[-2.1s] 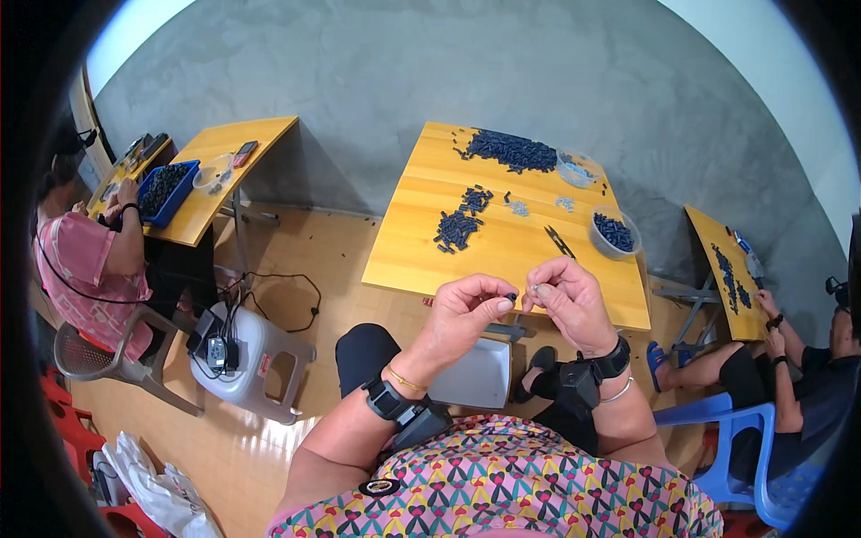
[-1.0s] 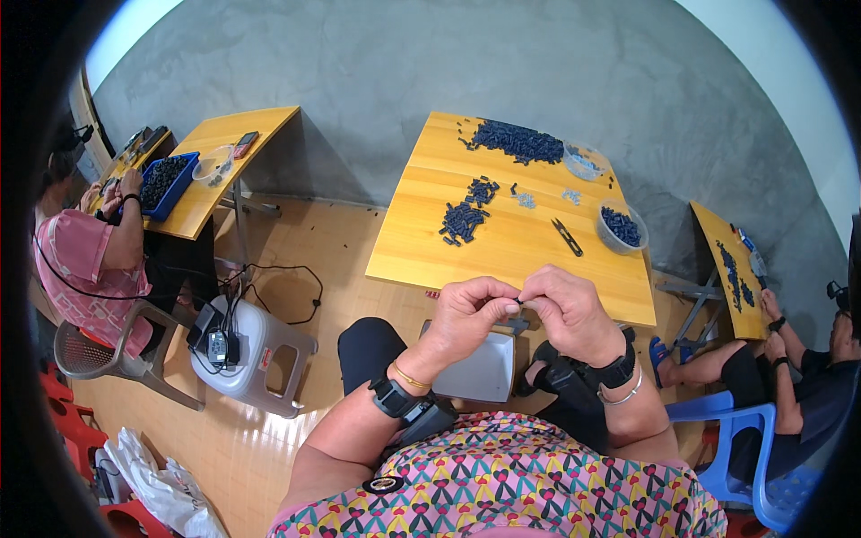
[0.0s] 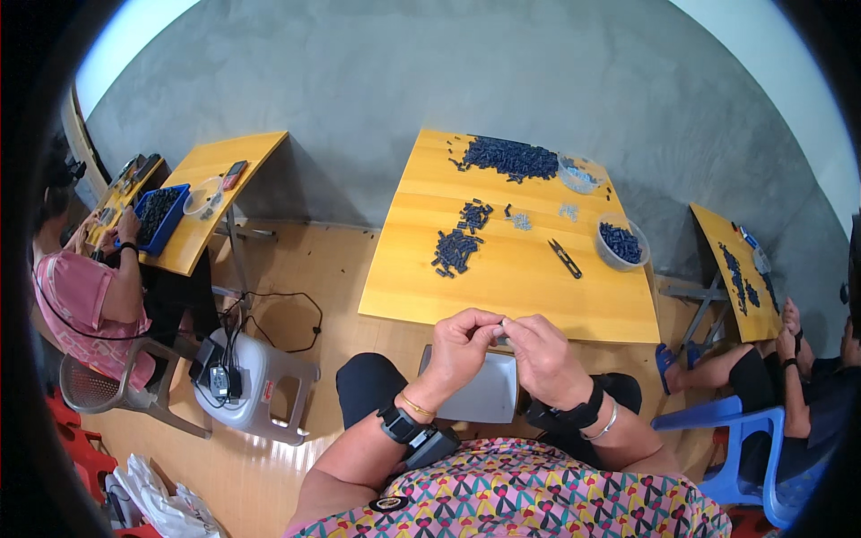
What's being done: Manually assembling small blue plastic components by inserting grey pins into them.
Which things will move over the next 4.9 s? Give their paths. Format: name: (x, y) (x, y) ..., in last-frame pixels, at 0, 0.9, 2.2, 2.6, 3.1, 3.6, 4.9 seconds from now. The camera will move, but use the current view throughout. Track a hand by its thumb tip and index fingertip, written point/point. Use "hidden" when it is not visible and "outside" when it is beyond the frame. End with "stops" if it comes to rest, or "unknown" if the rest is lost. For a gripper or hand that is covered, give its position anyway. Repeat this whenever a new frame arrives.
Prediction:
small blue plastic connector: (500, 324) (484, 301) (491, 304) (509, 335) (512, 343) (515, 350) (512, 340)
small grey pin: (502, 316) (488, 301) hidden hidden hidden hidden hidden
small blue plastic cap: hidden hidden (518, 294) (533, 333) (524, 345) (522, 353) (519, 342)
left hand: (494, 331)/(500, 326) (481, 307)/(482, 304) (486, 310)/(489, 304) (504, 342)/(510, 332) (505, 354)/(512, 341) (507, 355)/(515, 349) (505, 344)/(512, 336)
right hand: (514, 351)/(506, 329) (529, 222)/(529, 224) (521, 299)/(522, 292) (539, 338)/(539, 328) (529, 347)/(530, 342) (527, 354)/(528, 353) (524, 346)/(526, 340)

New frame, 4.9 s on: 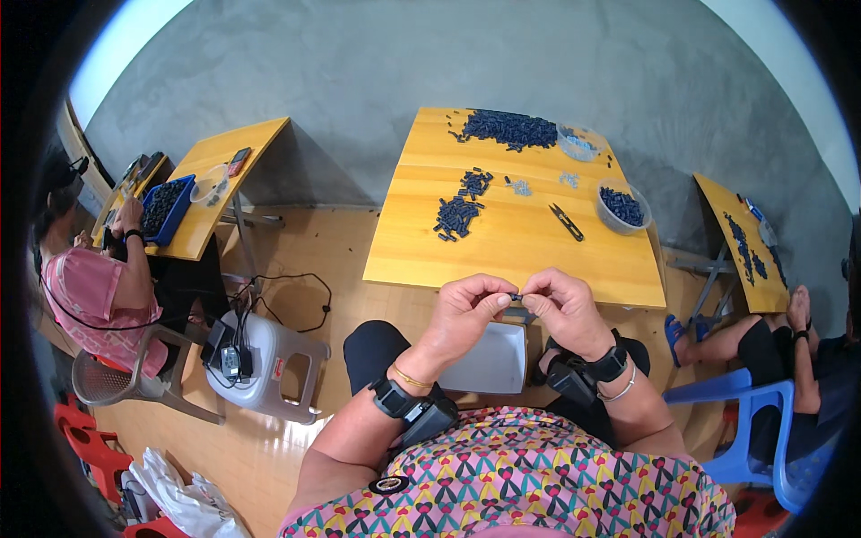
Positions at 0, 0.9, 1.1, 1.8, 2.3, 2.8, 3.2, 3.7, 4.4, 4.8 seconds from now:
small blue plastic connector: (513, 296) (503, 270) (503, 272) hidden hidden hidden (491, 262) (513, 276) (509, 283) (504, 284)
left hand: (505, 300)/(512, 292) (497, 273)/(499, 270) (497, 274)/(501, 270) (494, 281)/(497, 273) (489, 280)/(491, 279) (489, 281)/(488, 281) (485, 263)/(486, 266) (499, 271)/(505, 276) (499, 288)/(506, 278) (494, 291)/(501, 283)
right hand: (524, 301)/(526, 295) (507, 278)/(508, 273) (509, 280)/(510, 276) (505, 273)/(505, 275) (501, 282)/(500, 283) (500, 286)/(497, 285) (514, 276)/(515, 277) (518, 283)/(521, 277) (523, 290)/(525, 287) (519, 292)/(519, 285)

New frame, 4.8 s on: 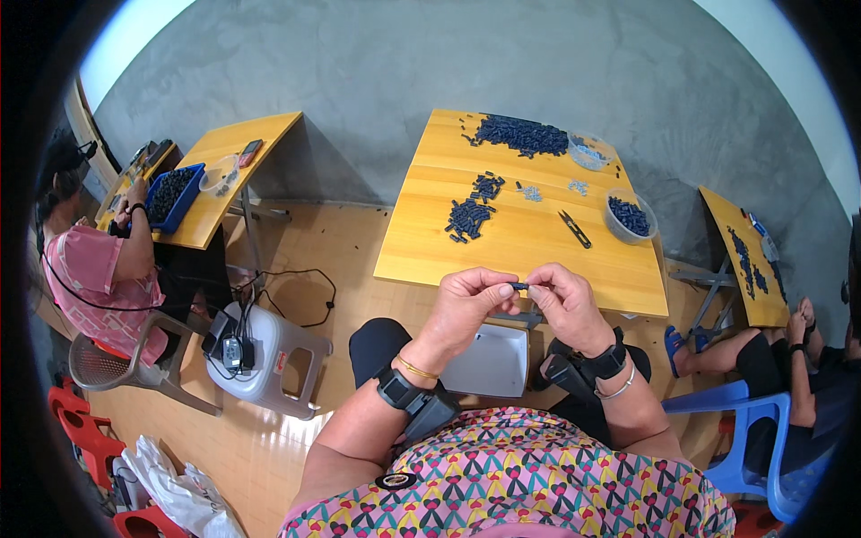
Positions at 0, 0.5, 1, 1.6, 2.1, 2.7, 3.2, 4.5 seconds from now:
small blue plastic connector: hidden hidden hidden hidden (493, 205) (486, 250) (496, 263) (492, 260)
left hand: (506, 291)/(514, 284) (505, 289)/(514, 282) (478, 284)/(485, 285) (470, 257)/(473, 257) (476, 262)/(479, 261) (478, 254)/(483, 254) (492, 265)/(494, 265) (488, 262)/(491, 261)
right hand: (530, 294)/(530, 286) (529, 290)/(529, 280) (605, 232)/(607, 230) (541, 210)/(541, 209) (500, 213)/(499, 209) (493, 252)/(489, 245) (540, 228)/(533, 214) (548, 234)/(552, 228)

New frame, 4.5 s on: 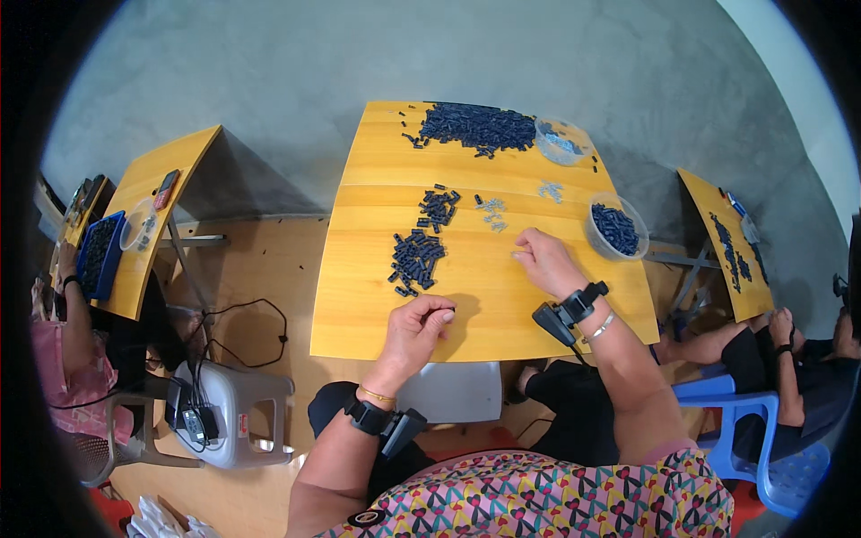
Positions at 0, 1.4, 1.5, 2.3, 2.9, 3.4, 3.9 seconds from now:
small blue plastic connector: (452, 311) (495, 392) (494, 392) (484, 391) (495, 388) (491, 381) (483, 385)
small grey pin: (514, 253) (526, 377) (525, 376) (511, 386) (502, 383) (494, 381) hidden
left hand: (447, 315)/(451, 311) (483, 397)/(500, 387) (482, 397)/(499, 386) (470, 396)/(487, 388) (478, 396)/(494, 386) (478, 388)/(490, 382) (473, 389)/(485, 385)
right hand: (518, 259)/(522, 251) (530, 384)/(523, 374) (529, 382)/(521, 373) (511, 393)/(511, 386) (503, 388)/(502, 383) (497, 387)/(499, 385) (497, 393)/(492, 394)

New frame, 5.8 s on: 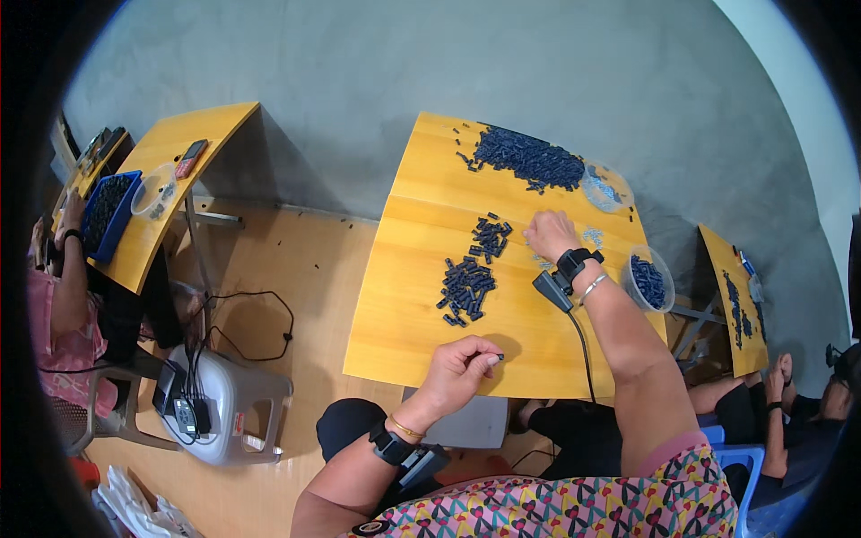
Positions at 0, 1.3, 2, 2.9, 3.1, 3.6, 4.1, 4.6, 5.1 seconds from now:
small blue plastic connector: (499, 356) (463, 354) (464, 356) (466, 356) (466, 357) (466, 357) (466, 357) (464, 349) (549, 450)
small grey pin: (503, 356) (466, 353) (467, 356) (469, 356) (469, 357) (469, 357) (468, 357) (467, 349) hidden
small blue plastic cap: hidden hidden hidden hidden hidden hidden (503, 251) (539, 323) (574, 448)
left hand: (491, 358)/(496, 357) (456, 358)/(460, 357) (456, 360)/(460, 359) (460, 360)/(464, 357) (460, 360)/(463, 359) (459, 361)/(461, 360) (458, 361)/(462, 360) (458, 354)/(463, 353) (536, 454)/(548, 446)
right hand: (526, 234)/(535, 233) (499, 259)/(502, 258) (502, 276)/(502, 267) (516, 260)/(506, 245) (511, 259)/(500, 246) (519, 253)/(510, 243) (507, 253)/(507, 252) (538, 333)/(540, 327) (580, 448)/(578, 442)

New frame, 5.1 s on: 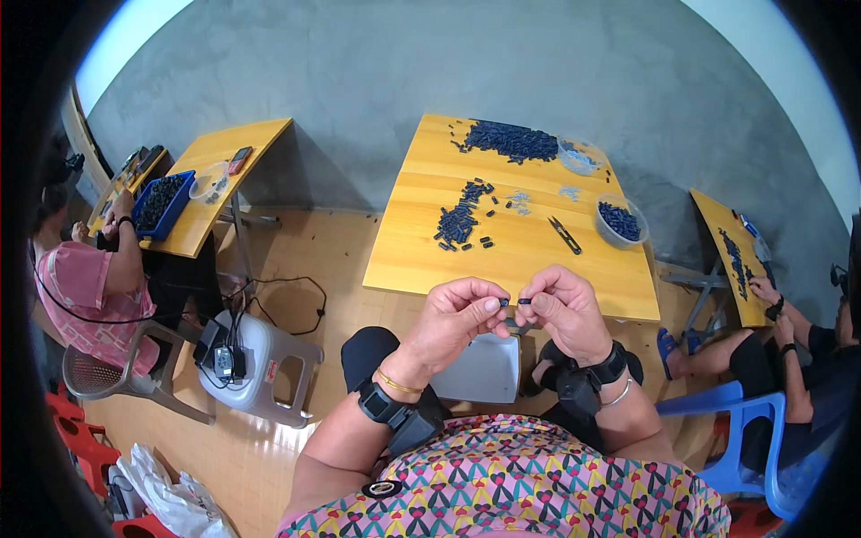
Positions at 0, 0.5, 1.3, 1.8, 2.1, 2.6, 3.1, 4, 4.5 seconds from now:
small blue plastic connector: (503, 301) (508, 310) (508, 321) (501, 307) (506, 309) (509, 289) (500, 280) hidden hidden
small blue plastic cap: (525, 301) (521, 310) (513, 322) (505, 307) (514, 308) (511, 290) hidden hidden hidden
left hand: (492, 303)/(503, 300) (495, 310)/(507, 307) (498, 319)/(505, 318) (494, 309)/(499, 312) (495, 309)/(501, 309) (502, 290)/(506, 285) (496, 284)/(499, 279) (491, 288)/(495, 284) (491, 288)/(492, 287)
right hand: (530, 301)/(527, 296) (527, 312)/(527, 307) (516, 325)/(521, 325) (508, 307)/(504, 305) (521, 308)/(519, 300) (514, 296)/(514, 294) (504, 288)/(505, 284) (502, 287)/(502, 292) (501, 290)/(502, 295)

